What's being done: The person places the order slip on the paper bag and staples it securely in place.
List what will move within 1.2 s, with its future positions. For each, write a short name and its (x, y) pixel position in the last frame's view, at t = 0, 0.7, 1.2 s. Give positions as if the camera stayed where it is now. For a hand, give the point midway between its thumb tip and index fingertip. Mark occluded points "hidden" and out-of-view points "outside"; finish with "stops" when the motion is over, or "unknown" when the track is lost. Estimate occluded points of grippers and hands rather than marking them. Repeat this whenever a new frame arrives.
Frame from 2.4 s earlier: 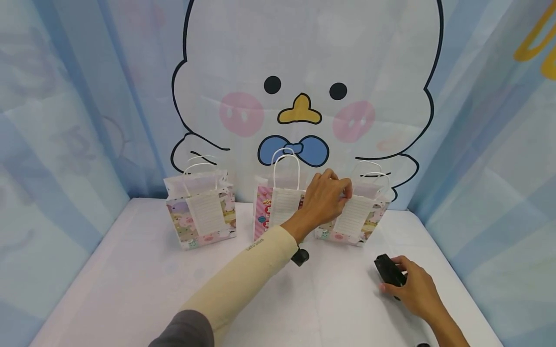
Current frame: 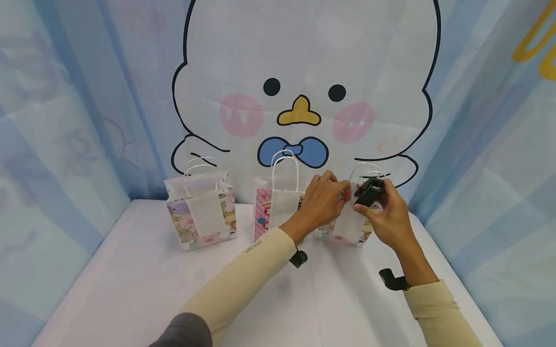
black stapler: (369, 192) (409, 222) (404, 254)
right hand: (362, 193) (400, 217) (399, 249)

